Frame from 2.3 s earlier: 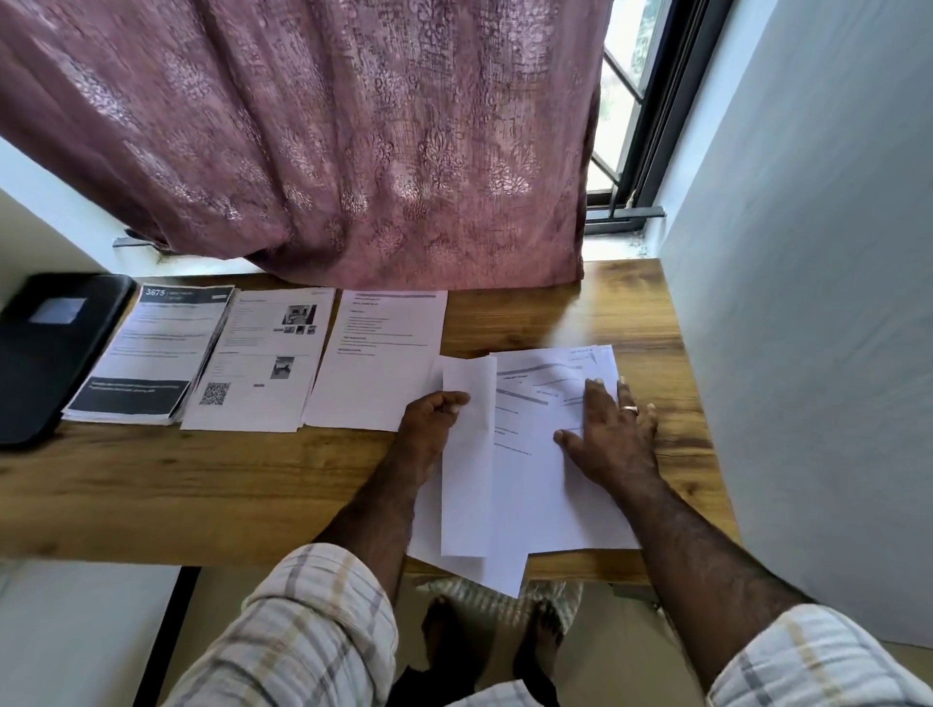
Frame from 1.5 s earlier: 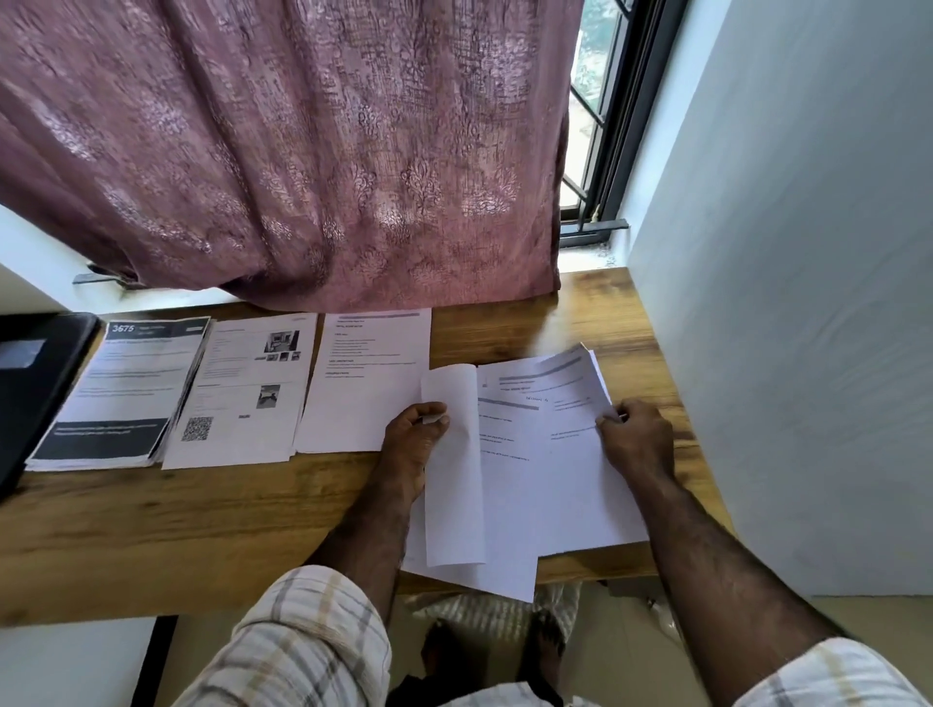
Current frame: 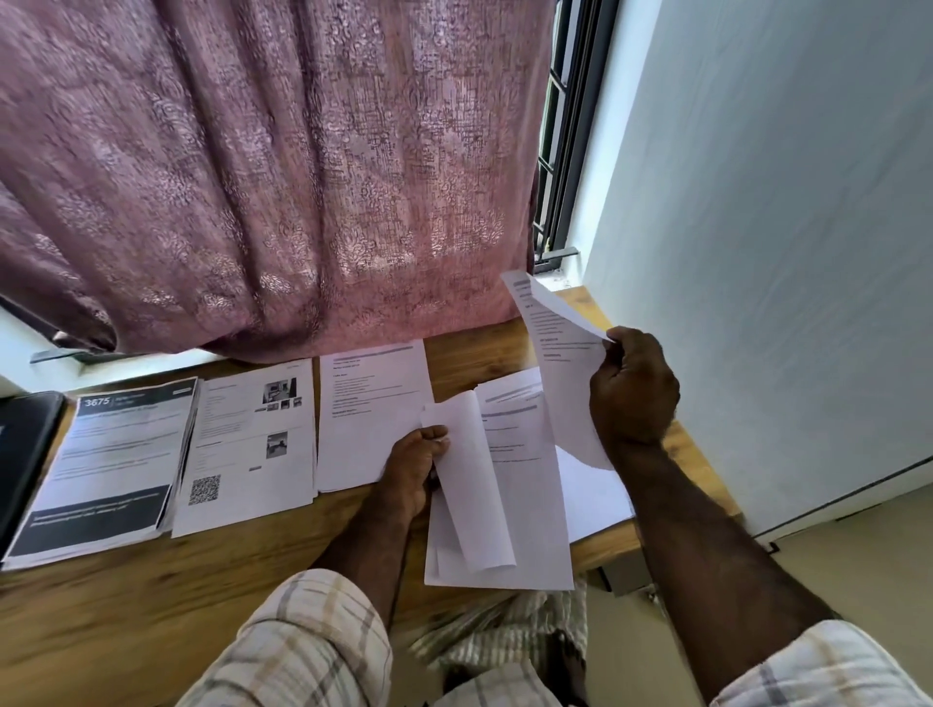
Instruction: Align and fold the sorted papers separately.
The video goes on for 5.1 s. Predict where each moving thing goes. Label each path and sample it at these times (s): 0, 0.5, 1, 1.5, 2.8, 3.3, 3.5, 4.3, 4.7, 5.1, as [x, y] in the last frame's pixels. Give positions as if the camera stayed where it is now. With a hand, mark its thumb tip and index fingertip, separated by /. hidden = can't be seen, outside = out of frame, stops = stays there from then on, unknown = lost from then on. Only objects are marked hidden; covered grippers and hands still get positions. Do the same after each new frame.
stack of printed white papers: [496, 496] [490, 502] [484, 494] [493, 494] [491, 379] [480, 376] [460, 425] [443, 450] stops
printed white sheet: [569, 372] [544, 421] [544, 473] [530, 485] hidden hidden hidden hidden hidden hidden
pile of printed white papers: [590, 493] [590, 493] [590, 493] [590, 493] [590, 493] [590, 493] [590, 493] [590, 493] [596, 397] [578, 432]
left hand: [452, 436]/[443, 428] [452, 431]/[442, 421] [475, 418]/[460, 394] [489, 427]/[465, 407] [467, 391]/[462, 366] [456, 397]/[447, 386] [439, 435]/[424, 414] [547, 407]/[531, 388] [535, 397]/[525, 398] [490, 393]/[484, 392]
right hand: [618, 349]/[615, 338] [597, 388]/[590, 384] [569, 448]/[577, 446] [531, 462]/[551, 461] [530, 381]/[532, 370] [523, 384]/[524, 378] [509, 432]/[515, 428] [555, 407]/[575, 372] [566, 369]/[585, 359] [573, 398]/[578, 360]

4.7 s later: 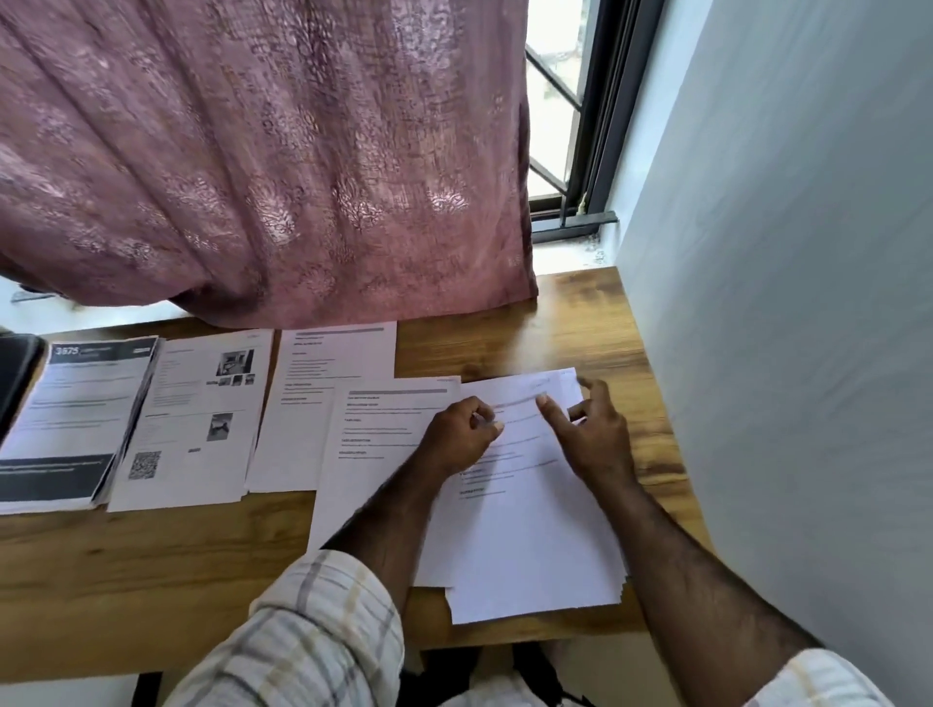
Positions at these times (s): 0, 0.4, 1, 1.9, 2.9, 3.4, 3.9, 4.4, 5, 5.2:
stack of printed white papers: [379, 469] [379, 469] [401, 485] [431, 464] [428, 457] [448, 456] [450, 454] [457, 340] [470, 369] [451, 353]
pile of printed white papers: [528, 493] [524, 500] [524, 500] [524, 500] [535, 514] [507, 509] stops
left hand: [504, 422]/[493, 419] [448, 410]/[441, 408] [361, 453]/[333, 466] [391, 457]/[388, 441] [398, 439]/[373, 412] [404, 450]/[406, 430] [411, 425]/[406, 400] [407, 351]/[399, 317] [439, 392]/[431, 376] [413, 372]/[411, 350]
right hand: [541, 400]/[577, 383] [549, 433]/[567, 384] [452, 445]/[467, 432] [515, 433]/[537, 387] [526, 445]/[547, 395] [523, 422]/[540, 400] [524, 358]/[494, 379] [501, 329]/[502, 309] [500, 379]/[508, 375] [507, 340]/[507, 329]

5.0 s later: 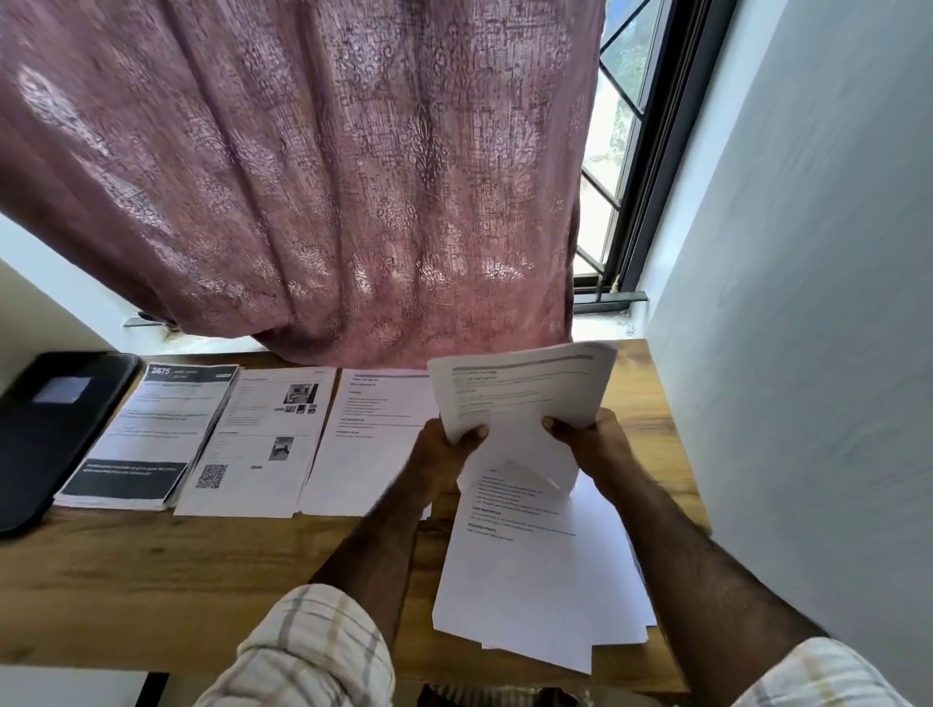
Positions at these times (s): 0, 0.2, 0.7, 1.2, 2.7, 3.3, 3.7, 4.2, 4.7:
stack of printed white papers: [518, 411] [504, 394] [465, 532] [438, 542] [437, 549] stops
left hand: [488, 429]/[481, 416] [469, 408]/[468, 390] [433, 495]/[424, 468] [444, 478]/[437, 460] [444, 461]/[440, 461] [442, 426]/[439, 449] [439, 471]/[434, 435] [449, 469]/[442, 465] [445, 460]/[434, 460]
right hand: [543, 422]/[549, 421] [552, 388]/[552, 380] [518, 520]/[525, 512] [475, 498]/[507, 446] [485, 493]/[516, 456] [481, 470]/[475, 454] [483, 496]/[515, 457] [484, 497]/[510, 454] [481, 488]/[500, 449]

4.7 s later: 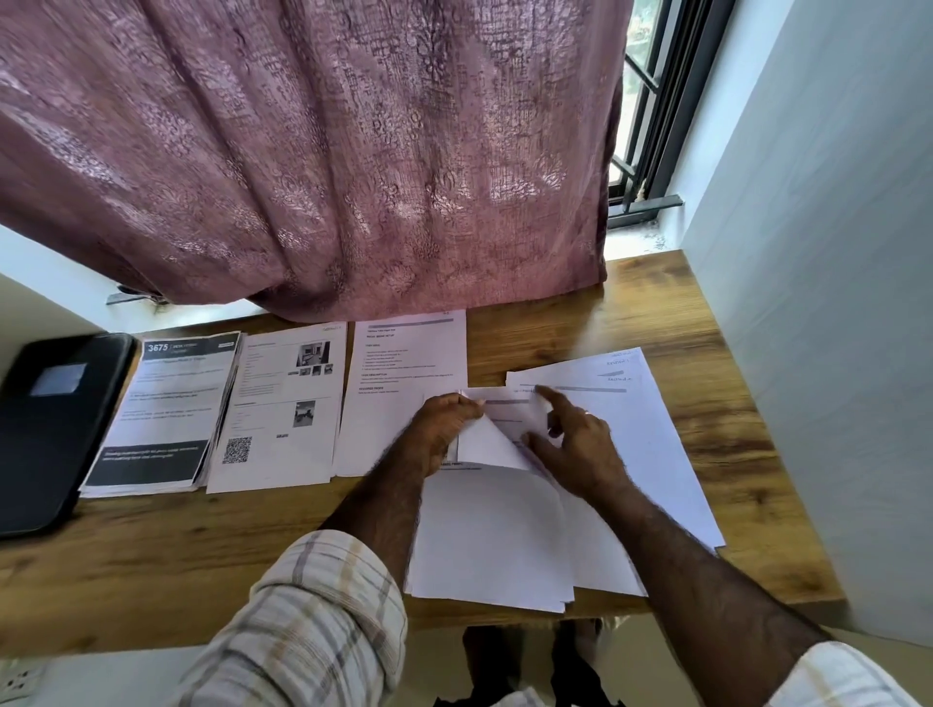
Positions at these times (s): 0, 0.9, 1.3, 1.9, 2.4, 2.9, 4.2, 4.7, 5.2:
stack of printed white papers: [491, 499] [490, 501] [490, 503] [490, 502] [489, 505] [487, 506] [483, 525] [498, 509] [496, 497]
left hand: [483, 407]/[471, 407] [484, 395]/[483, 416] [496, 409]/[470, 411] [484, 418]/[482, 415] [485, 419]/[468, 408] [479, 423]/[483, 414] [435, 423]/[439, 417] [480, 367]/[467, 379] [446, 437]/[417, 451]
right hand: [526, 431]/[540, 388] [536, 426]/[543, 421] [529, 423]/[526, 427] [525, 441]/[541, 396] [562, 431]/[577, 409] [611, 448]/[661, 437] [564, 472]/[560, 464] [522, 434]/[532, 433] [537, 439]/[561, 442]

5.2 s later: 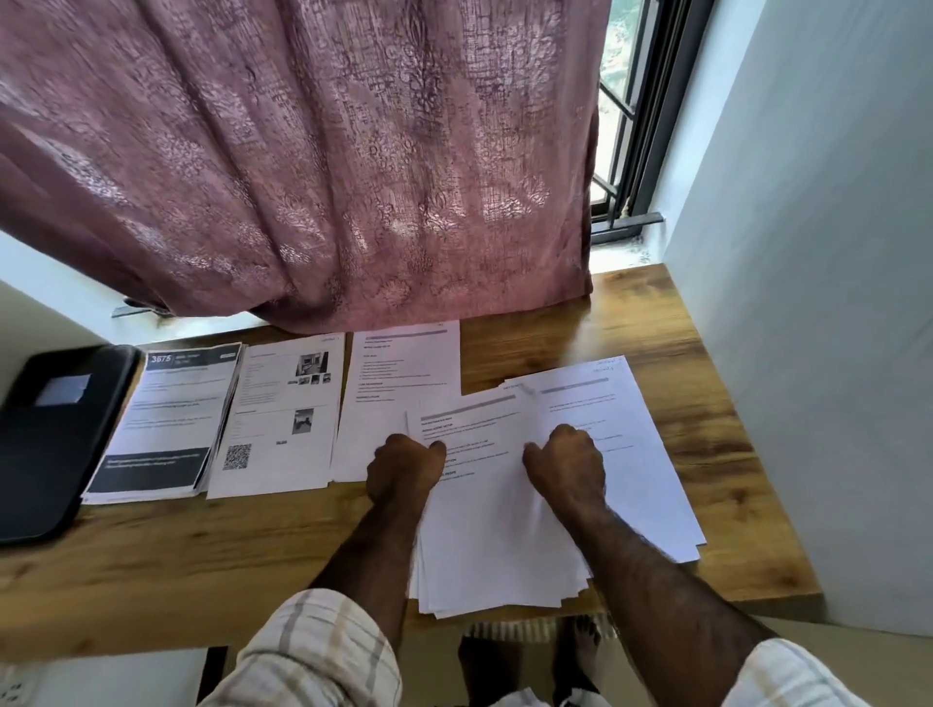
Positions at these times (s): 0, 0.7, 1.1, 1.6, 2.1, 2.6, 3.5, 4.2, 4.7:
stack of printed white papers: [488, 499] [455, 460] [422, 490] [388, 519] [399, 489] stops
pile of printed white papers: [612, 459] [612, 459] [612, 459] [585, 469] [590, 477] [596, 475] [599, 474] [588, 474] [589, 478]
printed sheet with blue dots: hidden hidden hidden hidden hidden hidden [631, 459] [646, 464] [656, 467]
left hand: [440, 442]/[413, 455] [422, 436]/[422, 419] [391, 451]/[382, 433] [415, 443]/[377, 410] [570, 474]/[555, 417] [574, 470]/[560, 415] [569, 413]/[557, 408] [590, 383]/[559, 394] [574, 432]/[556, 380]
right hand: [527, 442]/[551, 445] [494, 408]/[500, 398] [473, 440]/[483, 436] [554, 435]/[561, 400] [594, 455]/[622, 399] [624, 406]/[654, 392] [617, 433]/[606, 417] [633, 370]/[644, 377] [623, 390]/[636, 368]

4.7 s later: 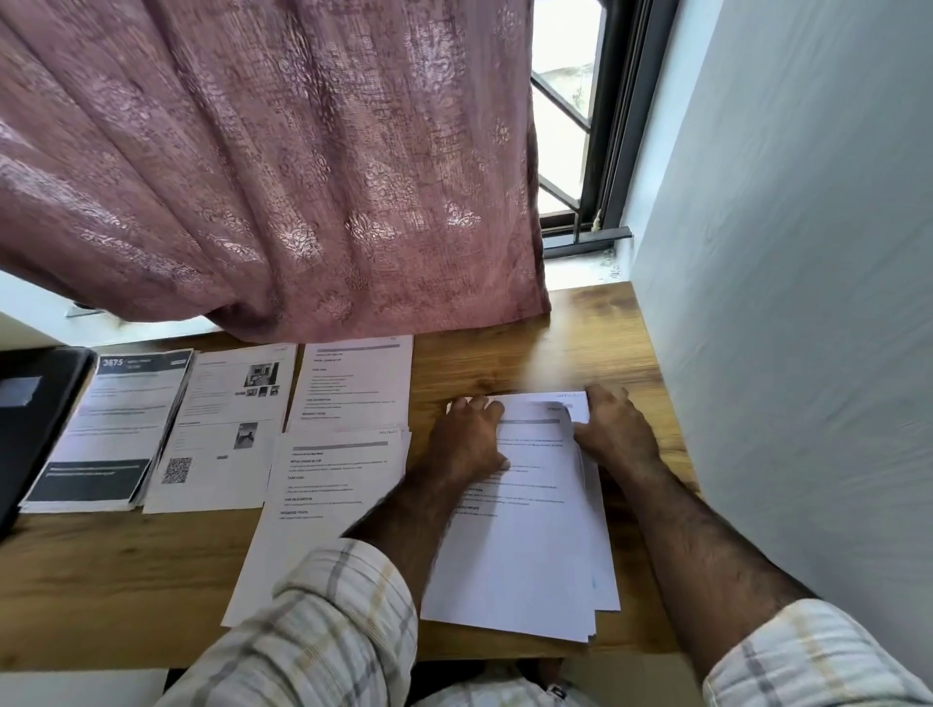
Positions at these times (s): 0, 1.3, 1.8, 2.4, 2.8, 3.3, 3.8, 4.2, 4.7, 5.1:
pile of printed white papers: [518, 518] [532, 470] [532, 470] [458, 475] [460, 447] [459, 375] [503, 474] stops
printed sheet with blue dots: [598, 503] [471, 344] [517, 418] [537, 467] [549, 450] [568, 436] [572, 388] stops
left hand: [513, 464]/[501, 407] [438, 349]/[409, 341] [459, 423]/[453, 412] [457, 416]/[446, 431] [474, 423]/[463, 417] [417, 376]/[417, 359] [472, 464]/[471, 447] [486, 454]/[474, 419] [495, 402]/[498, 439] [481, 379]/[499, 424]
right hand: [569, 420]/[587, 396] [476, 263]/[467, 258] [561, 427]/[573, 417] [592, 452]/[597, 460] [609, 442]/[617, 441] [590, 440]/[615, 397] [546, 449]/[575, 391] [534, 468]/[558, 401] [533, 451]/[566, 390] [539, 430]/[565, 378]

